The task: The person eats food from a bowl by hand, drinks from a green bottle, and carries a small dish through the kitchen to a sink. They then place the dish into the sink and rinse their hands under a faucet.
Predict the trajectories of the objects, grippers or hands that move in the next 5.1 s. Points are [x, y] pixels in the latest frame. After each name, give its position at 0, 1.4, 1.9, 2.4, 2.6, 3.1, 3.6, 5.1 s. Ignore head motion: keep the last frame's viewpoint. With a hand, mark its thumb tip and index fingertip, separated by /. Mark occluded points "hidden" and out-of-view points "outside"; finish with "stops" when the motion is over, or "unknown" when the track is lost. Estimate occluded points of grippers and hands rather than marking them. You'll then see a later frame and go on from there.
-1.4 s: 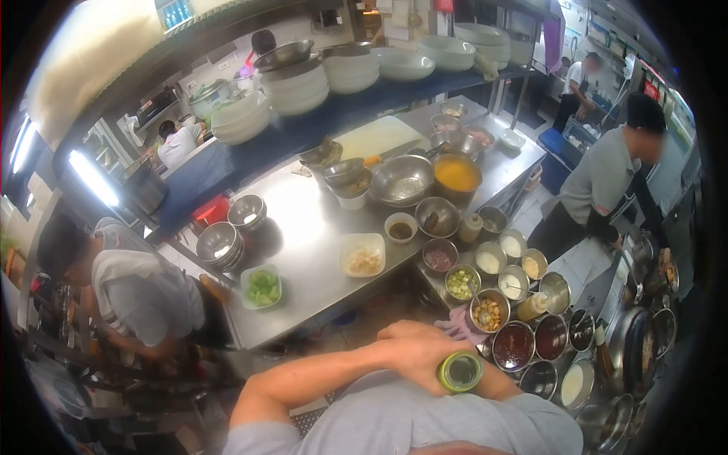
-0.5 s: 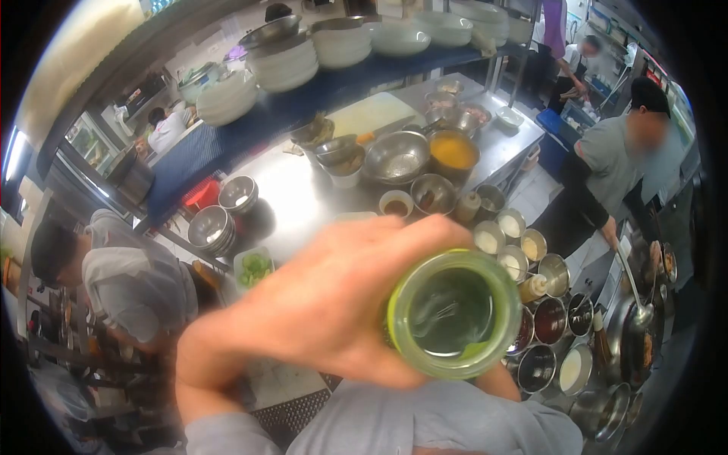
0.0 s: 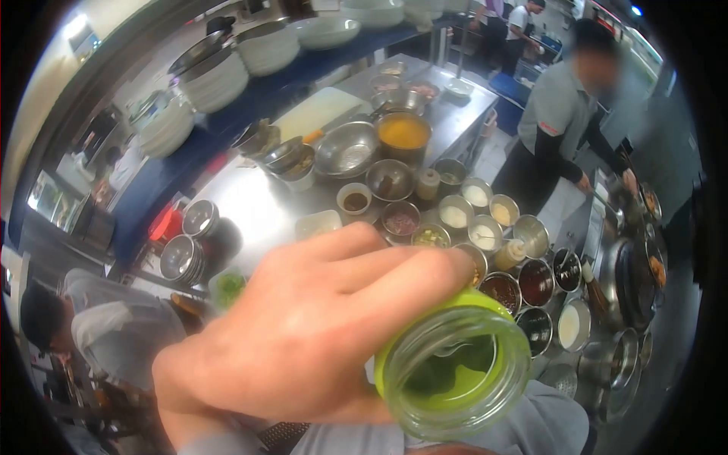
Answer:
green bottle: [453, 362] [479, 346] [485, 310] [483, 282] [488, 288] [513, 289] [522, 309] [532, 314]
left hand: [425, 350]/[455, 269] [467, 341]/[494, 287] [468, 327]/[507, 277] [492, 328]/[547, 284] [496, 324]/[557, 281] [511, 327]/[607, 299] [523, 325]/[634, 310] [527, 334]/[622, 319]
right hand: [404, 324]/[404, 321] [401, 321]/[401, 318] [400, 318]/[400, 315] [401, 315]/[402, 315] [398, 311]/[395, 305] [397, 308]/[396, 304] [401, 315]/[401, 312] [398, 310]/[393, 304]

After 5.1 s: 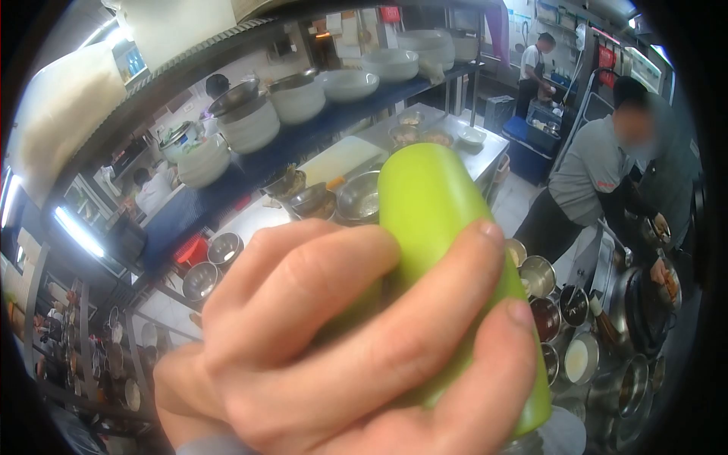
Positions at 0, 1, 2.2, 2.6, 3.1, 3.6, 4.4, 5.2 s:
green bottle: [461, 287] [445, 355] [468, 355] [464, 346] [407, 369] [338, 318] [278, 276] [281, 282]
white square bowl: [338, 272] [338, 272] [338, 272] [338, 272] [338, 272] [338, 272] [359, 285] [291, 426]
clump of seasoned rice: hidden [339, 281] [339, 281] [339, 281] [339, 281] [339, 281] [362, 291] [324, 383]
left hand: [473, 312]/[514, 279] [419, 368]/[440, 294] [458, 381]/[468, 339] [470, 369]/[477, 322] [397, 398]/[400, 336] [347, 339]/[310, 299] [288, 276]/[257, 281] [275, 448]/[268, 425]
right hand: [407, 346]/[402, 341] [426, 278]/[421, 276] [337, 372]/[334, 371] [340, 391]/[339, 391] [313, 402]/[313, 402] [306, 312]/[308, 306] [382, 282]/[373, 275] [301, 440]/[297, 442]

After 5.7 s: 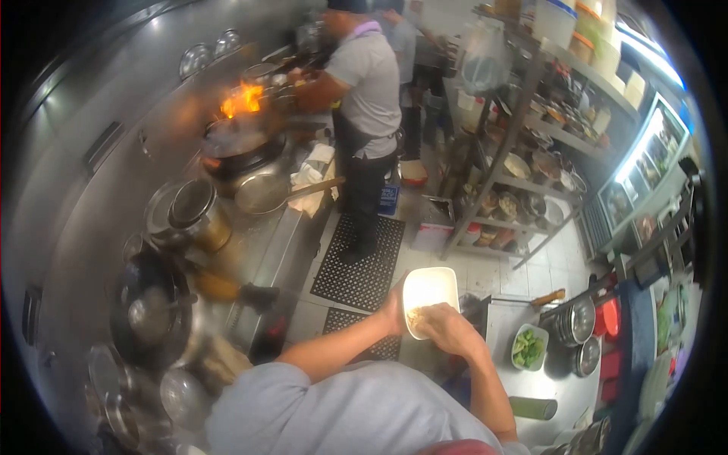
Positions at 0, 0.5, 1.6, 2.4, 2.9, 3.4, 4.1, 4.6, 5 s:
white square bowl: [431, 301] [421, 313] [433, 324] [483, 320] [415, 381] [409, 344] [453, 306] [446, 310] [458, 331]
clump of seasoned rice: [416, 318] hidden [434, 326] [522, 318] hidden hidden hidden hidden hidden
left hand: [418, 273]/[444, 281] [403, 287]/[427, 295] [429, 299]/[454, 317] [461, 261]/[495, 277] [407, 323]/[435, 342] [403, 322]/[430, 331] [453, 291]/[482, 289] [441, 288]/[465, 300] [452, 307]/[465, 324]
right hand: [423, 326]/[425, 316] [413, 332]/[411, 325] [449, 316]/[439, 308] [526, 334]/[523, 290] [482, 375]/[458, 359] [475, 348]/[457, 314] [451, 331]/[435, 309] [447, 333]/[443, 312] [449, 352]/[445, 347]

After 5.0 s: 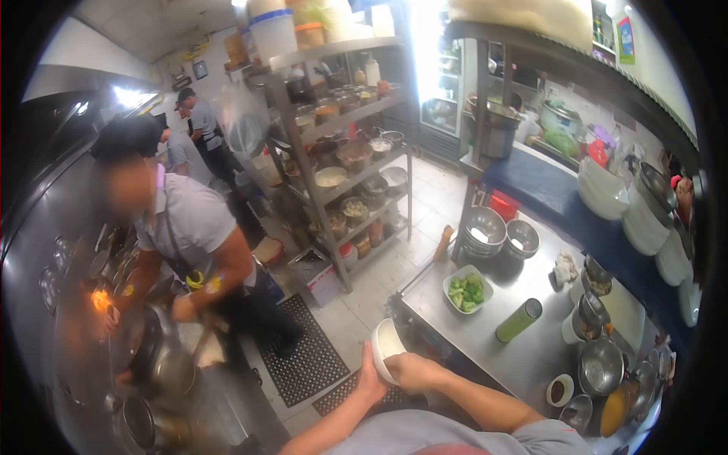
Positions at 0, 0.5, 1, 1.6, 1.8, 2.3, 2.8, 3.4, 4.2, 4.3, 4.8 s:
white square bowl: [389, 350] [418, 346] [392, 395] [441, 424] [459, 410] [493, 395] [500, 381] [548, 414] outside [514, 454] [509, 434]
left hand: [363, 342]/[390, 339] [355, 325]/[427, 324] [346, 353]/[401, 368] [431, 392]/[453, 409] [451, 382]/[463, 397] [484, 377]/[484, 381] [493, 360]/[492, 366] [557, 388]/[553, 400] [519, 413]/[495, 424] [529, 417]/[503, 432] [518, 403]/[512, 417]
right hand: [395, 374]/[390, 372] [457, 330]/[437, 314] [394, 398]/[394, 392] [433, 434]/[434, 423] [495, 425]/[506, 407] [563, 429]/[562, 429] [571, 425]/[575, 418] [555, 431]/[558, 422] outside outside [542, 439]/[551, 429]

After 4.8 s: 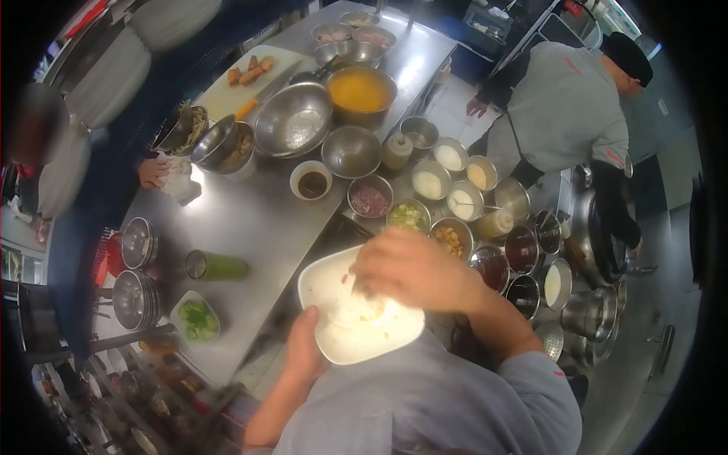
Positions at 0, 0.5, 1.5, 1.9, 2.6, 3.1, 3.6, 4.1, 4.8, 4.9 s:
white square bowl: [359, 305] [286, 251] [275, 225] [275, 225] [275, 225] [285, 238] [336, 283] [338, 280] [362, 309] [365, 320]
small steel bowl: [351, 152] [351, 151] [184, 364] [159, 371] hidden hidden hidden hidden hidden hidden
brown piece of meat: hidden [281, 243] [266, 220] [266, 220] [266, 220] [277, 230] hidden hidden [364, 269] [373, 293]
left hand: [313, 306]/[334, 296] [267, 267]/[276, 261] [214, 401]/[203, 396] [175, 389]/[175, 381] [234, 299]/[236, 290] [287, 262]/[278, 247] [329, 306]/[318, 279] [323, 297]/[328, 289] [329, 330]/[326, 294] [331, 346]/[328, 304]
right hand: [373, 283]/[358, 270] [366, 175]/[362, 170] [292, 317]/[281, 322] [327, 304]/[332, 299] [386, 308]/[390, 306] [372, 286]/[369, 277] [342, 286]/[334, 284] [356, 302]/[353, 295] [381, 267]/[343, 252] [387, 284]/[346, 269]

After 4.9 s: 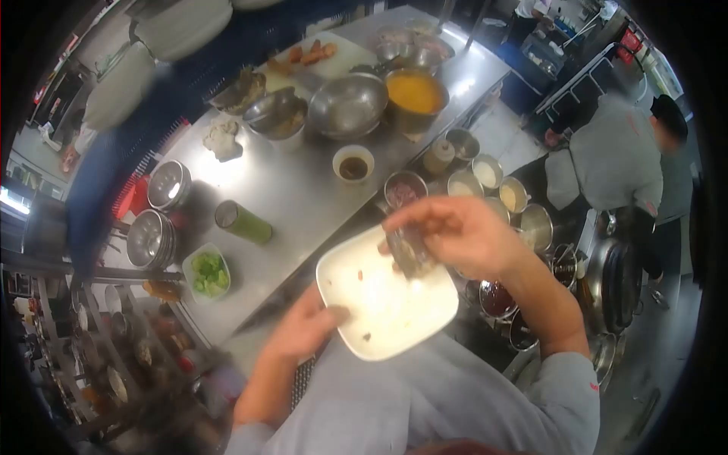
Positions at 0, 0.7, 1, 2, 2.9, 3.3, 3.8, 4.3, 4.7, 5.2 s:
green bottle: [243, 222] [243, 222] [243, 222] [243, 222] [243, 222] [243, 222] [243, 222] [223, 266] [218, 453] [173, 429]
white square bowl: [387, 291] [415, 292] [406, 268] [322, 239] [317, 227] [302, 251] [314, 228] [309, 222] [201, 303] [137, 322]
small white sauce cup: [353, 165] [353, 165] [353, 165] [353, 165] [321, 227] [309, 252] [320, 229] [314, 222] [209, 298] [146, 319]
left hand: [346, 313]/[351, 274] [372, 314]/[378, 276] [372, 290]/[373, 261] [311, 261]/[304, 248] [312, 251]/[301, 241] [293, 274]/[288, 257] [310, 354]/[294, 347] [245, 277]/[226, 261] [195, 436]/[206, 422] [161, 383]/[168, 380]
right hand: [422, 249]/[387, 228] [419, 315]/[394, 306] [421, 302]/[412, 294] [371, 225]/[366, 219] [334, 209]/[332, 200] [336, 240]/[331, 235] [346, 211]/[336, 208] [335, 208]/[329, 205] [218, 296]/[215, 290] [152, 318]/[149, 312]

